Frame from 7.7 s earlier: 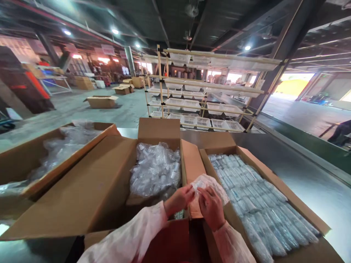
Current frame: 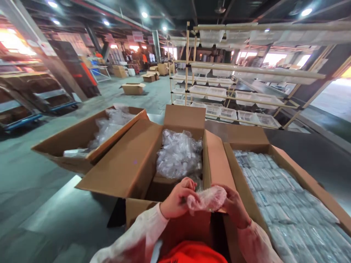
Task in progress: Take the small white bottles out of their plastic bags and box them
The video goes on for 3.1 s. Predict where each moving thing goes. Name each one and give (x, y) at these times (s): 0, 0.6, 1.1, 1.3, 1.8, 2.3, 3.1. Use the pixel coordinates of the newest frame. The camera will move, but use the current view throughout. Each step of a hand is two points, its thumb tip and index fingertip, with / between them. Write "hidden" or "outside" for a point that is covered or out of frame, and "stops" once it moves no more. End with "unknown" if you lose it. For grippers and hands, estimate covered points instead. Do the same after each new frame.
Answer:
small bottle in bubble-wrap bag: (208, 199) (208, 185) (246, 159) (246, 162) hidden hidden hidden
small bottle in bubble-wrap bag: hidden hidden hidden hidden (183, 136) (187, 152) (207, 160)
left hand: (199, 206)/(200, 196) (207, 175)/(206, 177) (192, 163)/(190, 161) (184, 159)/(183, 158) (186, 139)/(186, 141) unknown
right hand: (212, 193)/(210, 191) (211, 195)/(209, 181) (246, 157)/(248, 162) (244, 157)/(245, 160) (222, 149)/(221, 148) (200, 161)/(193, 157) (221, 164)/(218, 160)

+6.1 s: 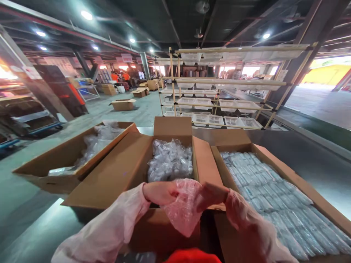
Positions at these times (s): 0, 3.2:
left hand: (178, 209)/(190, 198) (180, 153)/(178, 149)
right hand: (199, 183)/(205, 183) (199, 170)/(198, 169)

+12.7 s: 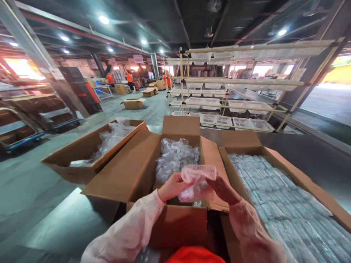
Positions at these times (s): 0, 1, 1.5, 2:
small bottle in bubble-wrap bag: (197, 183) (199, 171) (196, 195) (195, 184)
left hand: (196, 181)/(195, 183) (191, 186)/(187, 188) (181, 185)/(181, 188) (192, 180)/(195, 180)
right hand: (207, 176)/(205, 182) (203, 181)/(203, 188) (204, 187)/(204, 179) (204, 193)/(200, 183)

